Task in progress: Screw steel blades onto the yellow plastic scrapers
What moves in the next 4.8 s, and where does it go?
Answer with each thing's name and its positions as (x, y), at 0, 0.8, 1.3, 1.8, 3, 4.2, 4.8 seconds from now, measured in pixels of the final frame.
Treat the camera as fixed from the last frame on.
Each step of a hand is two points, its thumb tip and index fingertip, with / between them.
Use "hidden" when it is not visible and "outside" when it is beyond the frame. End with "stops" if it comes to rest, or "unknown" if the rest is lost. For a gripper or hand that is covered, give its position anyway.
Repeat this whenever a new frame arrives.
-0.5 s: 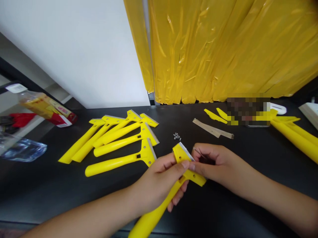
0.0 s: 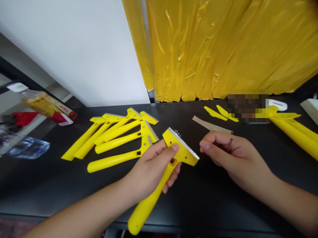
yellow scraper with steel blade: (161, 180) (164, 160) (159, 167) (156, 168) (160, 171) (151, 161) (151, 162)
screwdriver with dark red handle: (230, 144) (220, 144) (216, 133) (193, 155) (211, 136) (205, 134) (203, 126)
left hand: (179, 144)/(177, 160) (187, 155)/(177, 137) (174, 139)/(180, 156) (170, 139)/(176, 157) (176, 144)/(181, 160) (166, 134)/(165, 148) (168, 134)/(165, 149)
right hand: (198, 144)/(202, 157) (196, 156)/(207, 165) (201, 135)/(194, 144) (192, 151)/(189, 155) (194, 150)/(196, 158) (198, 135)/(202, 134) (200, 124)/(199, 125)

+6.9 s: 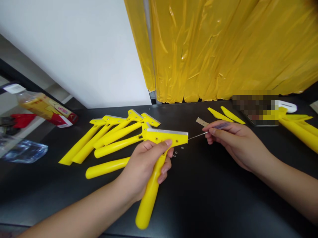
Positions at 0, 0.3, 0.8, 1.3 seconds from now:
yellow scraper with steel blade: (157, 171) (156, 171) (157, 175) (161, 179)
screwdriver with dark red handle: (212, 130) (211, 131) (228, 127) (227, 138)
small steel screw: (190, 140) (191, 138) (192, 136) (185, 149)
left hand: (173, 139)/(171, 156) (172, 139)/(171, 156) (172, 139)/(173, 158) (179, 146)/(177, 164)
right hand: (208, 129)/(205, 129) (208, 129)/(205, 129) (228, 124)/(224, 124) (225, 138)/(219, 135)

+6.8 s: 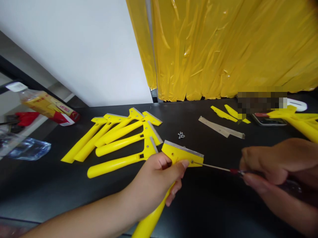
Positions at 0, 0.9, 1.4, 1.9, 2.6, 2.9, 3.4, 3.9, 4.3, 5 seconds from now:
yellow scraper with steel blade: (166, 188) (166, 188) (163, 177) (164, 174) (163, 167) (158, 162) (193, 211) (186, 200) (185, 201) (179, 189)
screwdriver with dark red handle: hidden hidden hidden (219, 149) (207, 170) (202, 178) (254, 151) (250, 147) (248, 148) (239, 143)
small steel screw: (193, 162) (192, 161) (184, 144) (182, 141) (183, 138) (175, 131) (235, 204) (223, 191) (223, 191) (214, 176)
left hand: (189, 158)/(179, 176) (187, 158)/(179, 175) (182, 154)/(173, 172) (180, 145)/(177, 163) (174, 136)/(179, 148) (164, 131)/(174, 143) (217, 189)/(224, 217) (212, 179)/(216, 204) (212, 180)/(211, 205) (192, 156)/(190, 163)

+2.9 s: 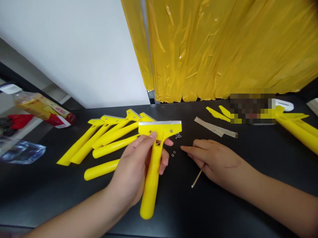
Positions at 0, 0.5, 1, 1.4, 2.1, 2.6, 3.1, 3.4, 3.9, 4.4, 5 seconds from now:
yellow scraper with steel blade: (155, 162) (188, 207) (181, 196) (181, 198) (175, 187) (158, 160) stops
screwdriver with dark red handle: (198, 177) (244, 149) (240, 145) (238, 146) (230, 141) (209, 132) (215, 135) (203, 155) (197, 152) (198, 153) (214, 146)
small steel screw: (171, 131) (226, 198) (216, 187) (216, 187) (209, 173) (179, 133) stops
left hand: (161, 132)/(171, 143) (209, 184)/(216, 211) (206, 176)/(210, 200) (206, 177)/(205, 201) (187, 155)/(186, 162) (161, 131)/(161, 137) (160, 132)/(160, 136) (161, 132)/(160, 136) (162, 132)/(161, 138) (162, 133)/(161, 138) (161, 133)/(160, 134)
right hand: (193, 153)/(182, 151) (196, 155)/(199, 163) (204, 159)/(188, 165) (204, 166)/(194, 167) (199, 150)/(195, 159) (207, 132)/(205, 131) (208, 143)/(202, 137) (200, 157)/(191, 154) (196, 156)/(186, 151) (196, 155)/(185, 151) (212, 150)/(203, 146)

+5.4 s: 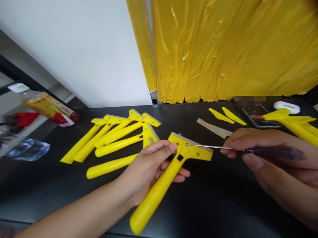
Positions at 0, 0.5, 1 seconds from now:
yellow scraper with steel blade: (168, 177) (172, 183) (172, 184)
screwdriver with dark red handle: (246, 151) (239, 156) (239, 158)
small steel screw: (198, 154) (205, 164) (205, 163)
small steel screw: (187, 145) (183, 150) (184, 150)
left hand: (176, 145)/(177, 148) (184, 150)/(185, 159) (185, 150)/(184, 160)
right hand: (240, 156)/(234, 150) (234, 162)/(226, 155) (234, 163)/(222, 159)

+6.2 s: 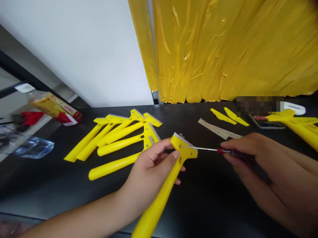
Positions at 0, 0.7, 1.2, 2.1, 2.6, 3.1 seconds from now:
yellow scraper with steel blade: (169, 182) (160, 176) (162, 176) (127, 132) (126, 135) (122, 144)
screwdriver with dark red handle: (224, 151) (211, 153) (211, 154) hidden hidden hidden
small steel screw: (179, 147) (177, 139) (179, 139) (134, 122) hidden hidden
left hand: (184, 151)/(183, 145) (175, 148)/(175, 138) (176, 148)/(176, 137) (136, 128)/(130, 107) (136, 128)/(135, 114) (183, 155)/(180, 129)
right hand: (230, 163)/(221, 155) (214, 150)/(225, 176) (213, 149)/(230, 174) unknown

